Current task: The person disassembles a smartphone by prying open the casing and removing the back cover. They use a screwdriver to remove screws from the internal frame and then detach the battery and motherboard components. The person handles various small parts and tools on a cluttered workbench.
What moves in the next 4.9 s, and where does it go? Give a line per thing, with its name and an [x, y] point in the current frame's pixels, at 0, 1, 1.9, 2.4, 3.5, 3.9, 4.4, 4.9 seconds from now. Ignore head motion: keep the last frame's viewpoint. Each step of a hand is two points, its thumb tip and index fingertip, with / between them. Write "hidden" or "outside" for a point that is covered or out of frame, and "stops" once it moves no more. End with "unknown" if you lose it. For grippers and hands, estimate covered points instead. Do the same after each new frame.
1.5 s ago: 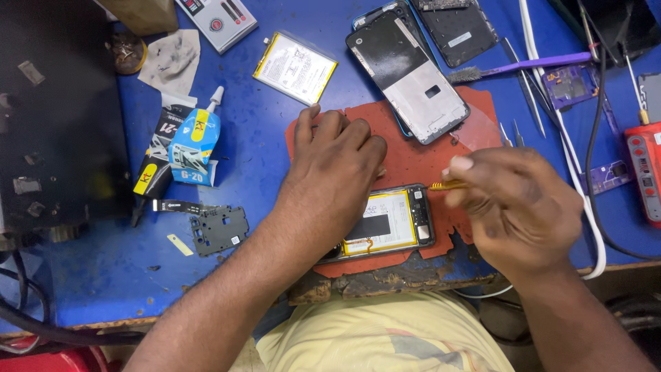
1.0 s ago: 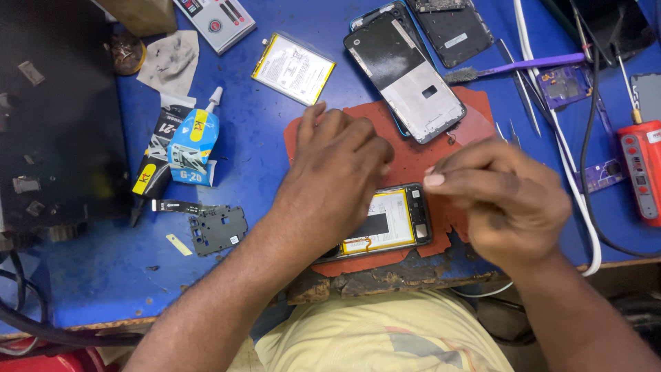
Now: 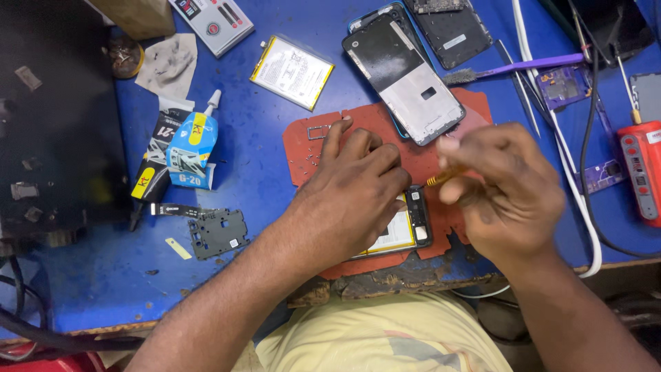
gold precision screwdriver: [446, 177] [470, 183] [506, 185] [469, 188] [430, 190] [436, 185] [441, 183] [446, 180]
left hand: [398, 210]/[398, 186] [407, 199]/[407, 184] [423, 183]/[412, 173] [367, 153]/[367, 144] [386, 169]/[385, 154] [401, 196]/[398, 179] [407, 199]/[404, 176] [411, 192]/[410, 174]
right hand: [448, 178]/[448, 146] [473, 174]/[479, 146] [497, 182]/[535, 158] [455, 185]/[477, 154] [447, 179]/[437, 174] [441, 181]/[436, 157] [447, 173]/[438, 159] [460, 179]/[453, 164]

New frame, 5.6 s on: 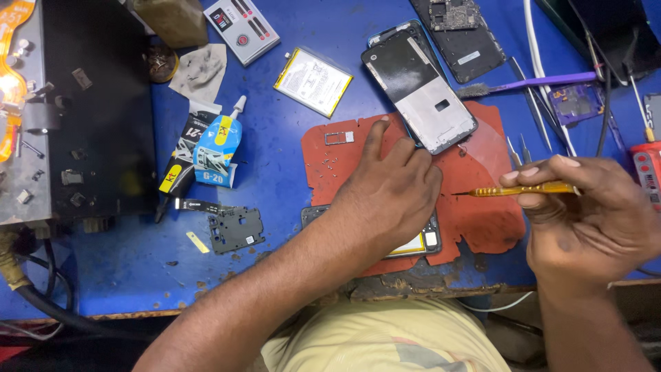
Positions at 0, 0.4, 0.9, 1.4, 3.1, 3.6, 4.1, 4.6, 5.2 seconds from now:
gold precision screwdriver: [516, 190] [546, 198] [591, 210] [604, 223] hidden hidden hidden [460, 321] [460, 321]
green-backed replacement screen with orange flex cable: hidden hidden hidden hidden outside outside [21, 261] [368, 217] [368, 242]
left hand: [425, 192]/[417, 180] [399, 170]/[395, 158] [383, 156]/[383, 146] [367, 127]/[371, 124] outside outside outside/[38, 238] [343, 227]/[356, 198] [341, 186]/[339, 185]
right hand: [521, 187]/[559, 169] [522, 191]/[556, 173] [520, 197]/[552, 178] [533, 197]/[571, 176] unknown

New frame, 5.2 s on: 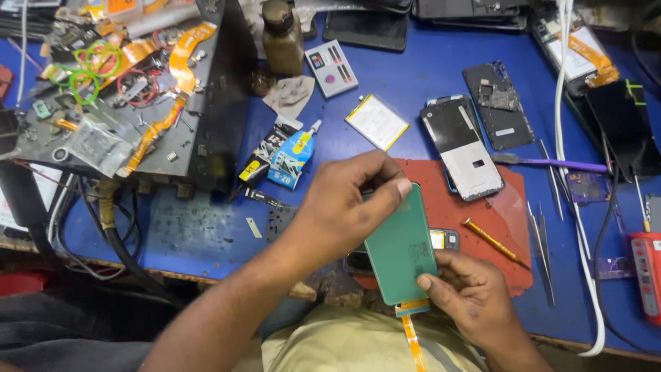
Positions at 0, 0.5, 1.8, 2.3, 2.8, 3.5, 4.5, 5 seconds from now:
green-backed replacement screen with orange flex cable: [401, 245] [447, 178] [486, 214] [524, 133] [462, 151] [472, 206] [422, 208] [418, 214]
black and silver phone midframe with motherboard: [462, 149] [462, 149] [462, 149] [462, 149] [462, 149] [420, 187] [398, 211] [401, 217]
left hand: [402, 186]/[396, 187] [363, 185]/[356, 129] [431, 233]/[427, 214] [398, 210]/[398, 189] [378, 212]/[382, 198] [425, 209]/[406, 111] [416, 252]/[399, 145] [405, 254]/[397, 142]
right hand: [425, 283]/[414, 259] [461, 219]/[453, 192] [489, 263]/[452, 225] [479, 186]/[532, 151] [457, 193]/[503, 153] [467, 268]/[510, 208] [424, 271]/[451, 214] [412, 281]/[438, 219]

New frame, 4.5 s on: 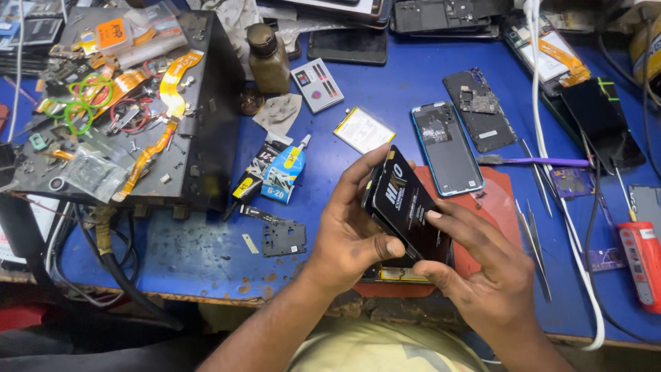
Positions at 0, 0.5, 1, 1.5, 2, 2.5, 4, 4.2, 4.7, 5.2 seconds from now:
black and silver phone midframe with motherboard: [393, 215] [390, 222] [419, 193] [385, 227] [400, 233] [396, 228] [390, 217] stops
left hand: [402, 250]/[383, 149] [392, 252]/[381, 147] [389, 218]/[366, 139] [324, 183]/[395, 152] [357, 193]/[416, 170] [351, 194]/[405, 161] [353, 205]/[389, 157] [353, 206]/[389, 157] [355, 207]/[389, 158] [359, 209]/[394, 164]
right hand: [417, 271]/[438, 213] [406, 281]/[426, 219] [441, 245]/[460, 199] [414, 267]/[438, 209] [395, 242]/[394, 224] [412, 249]/[414, 235] [391, 241]/[394, 217] [390, 242]/[394, 216] [388, 241]/[391, 218] [391, 243]/[386, 221]

